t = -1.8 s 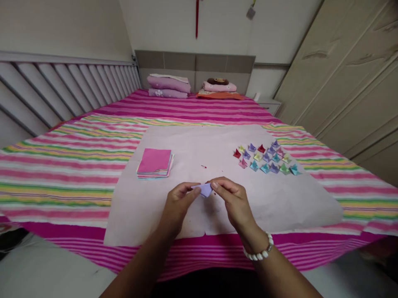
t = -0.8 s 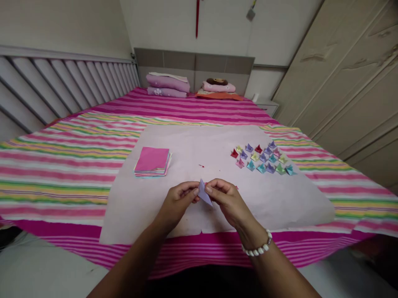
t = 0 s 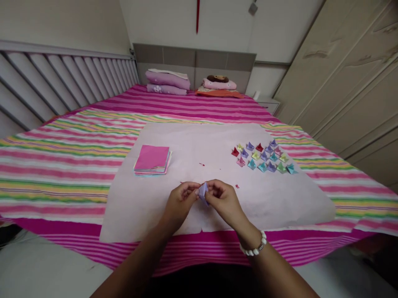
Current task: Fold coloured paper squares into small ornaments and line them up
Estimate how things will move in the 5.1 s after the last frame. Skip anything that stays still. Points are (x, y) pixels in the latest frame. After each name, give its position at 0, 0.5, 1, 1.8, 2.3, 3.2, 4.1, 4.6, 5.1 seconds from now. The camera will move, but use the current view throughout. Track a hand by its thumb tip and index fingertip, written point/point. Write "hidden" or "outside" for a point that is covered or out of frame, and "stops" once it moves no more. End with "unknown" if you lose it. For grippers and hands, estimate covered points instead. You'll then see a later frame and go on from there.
lavender folded paper ornament: (203, 192) (201, 187) (205, 188) (202, 183) (200, 185) (203, 191) (203, 192) (202, 193) (199, 194)
left hand: (200, 189)/(201, 187) (204, 189)/(207, 188) (201, 186)/(202, 181) (203, 189)/(204, 190) (206, 191)/(204, 189) (204, 186)/(202, 179) (202, 188)/(202, 194) (204, 196)/(195, 192) (202, 198)/(196, 192)
right hand: (203, 192)/(202, 190) (204, 189)/(199, 188) (209, 186)/(204, 185) (206, 189)/(202, 191) (202, 196)/(201, 199) (202, 194)/(200, 204) (198, 198)/(198, 202) (206, 196)/(208, 191) (204, 195)/(207, 193)

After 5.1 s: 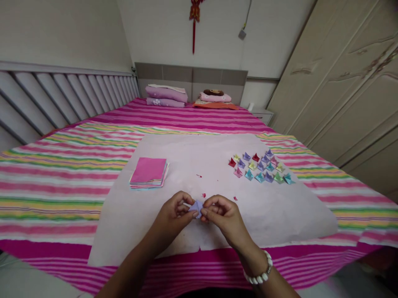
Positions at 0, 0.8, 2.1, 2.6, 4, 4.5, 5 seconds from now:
right hand: (201, 210)/(205, 207) (200, 210)/(205, 206) (203, 210)/(202, 207) (201, 211)/(205, 197) (204, 205)/(211, 192) (201, 210)/(207, 204) (203, 208)/(195, 203)

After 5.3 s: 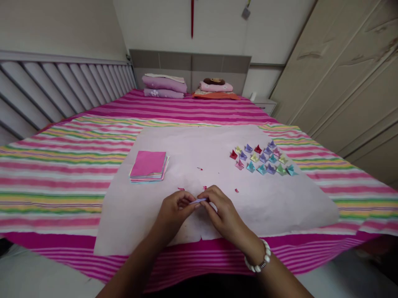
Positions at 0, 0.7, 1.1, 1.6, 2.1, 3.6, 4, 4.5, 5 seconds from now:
left hand: (200, 204)/(196, 204) (195, 199)/(195, 190) (195, 200)/(192, 195) (196, 200)/(201, 197) (194, 201)/(193, 197) (200, 203)/(201, 203) (199, 208)/(199, 205) (200, 208)/(198, 206) (198, 205)/(197, 209)
right hand: (204, 201)/(195, 200) (202, 199)/(200, 195) (199, 200)/(202, 199) (201, 201)/(198, 192) (201, 199)/(200, 195) (206, 198)/(201, 188) (197, 208)/(199, 202) (198, 205)/(200, 205) (198, 202)/(197, 205)

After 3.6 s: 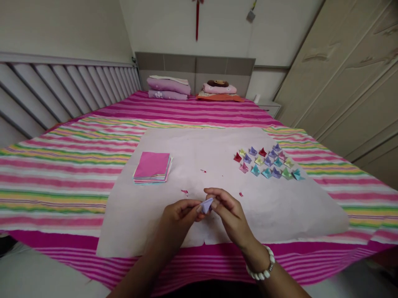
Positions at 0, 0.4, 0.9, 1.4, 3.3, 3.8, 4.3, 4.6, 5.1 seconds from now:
lavender folded paper ornament: (206, 205) (207, 205) (203, 207) (202, 209) hidden hidden (198, 201) (207, 205) (205, 209)
right hand: (211, 201)/(206, 191) (201, 211)/(204, 205) (203, 208)/(205, 208) (202, 205)/(201, 208) unknown

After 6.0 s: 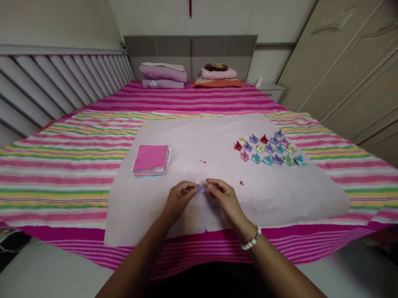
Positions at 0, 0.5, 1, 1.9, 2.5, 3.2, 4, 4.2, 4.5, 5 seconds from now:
lavender folded paper ornament: (201, 189) (203, 181) (201, 181) (200, 181) (201, 182) (199, 179) (202, 178) (203, 176) (204, 177) (225, 159)
left hand: (198, 189)/(199, 188) (201, 180)/(203, 179) (196, 180)/(196, 180) (195, 181)/(198, 180) (197, 183)/(200, 182) (196, 180)/(198, 183) (199, 180)/(200, 182) (199, 178)/(201, 181) (201, 179)/(203, 180) (196, 168)/(193, 163)
right hand: (206, 185)/(205, 183) (205, 179)/(204, 181) (206, 181)/(205, 182) (205, 183)/(204, 184) (206, 185)/(202, 179) (203, 184)/(199, 184) (207, 185)/(203, 185) (207, 185)/(204, 186) (207, 183)/(205, 184) (232, 165)/(227, 166)

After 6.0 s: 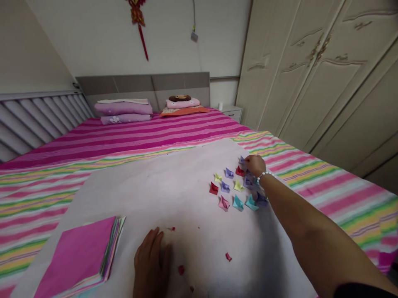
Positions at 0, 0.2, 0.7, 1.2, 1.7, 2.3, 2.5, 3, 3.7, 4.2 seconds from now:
pink paper square: (78, 255) (78, 255) (78, 255) (78, 255) (78, 255) (81, 257) (79, 256) (80, 252) (42, 264) outside
left hand: (167, 246)/(163, 232) (168, 245)/(166, 232) (166, 243)/(166, 231) (97, 249)/(102, 235) (111, 260)/(109, 237) (109, 262)/(107, 240) (108, 263)/(106, 241) (99, 260)/(106, 241) (62, 264)/(72, 259) outside/(140, 296)
right hand: (249, 162)/(245, 162) (244, 161)/(243, 161) (183, 246)/(179, 247) (142, 261)/(132, 257) (126, 257)/(118, 241) (123, 265)/(115, 245) (123, 265)/(114, 247) (123, 265)/(116, 248) (122, 262)/(119, 240) (142, 261)/(130, 271)

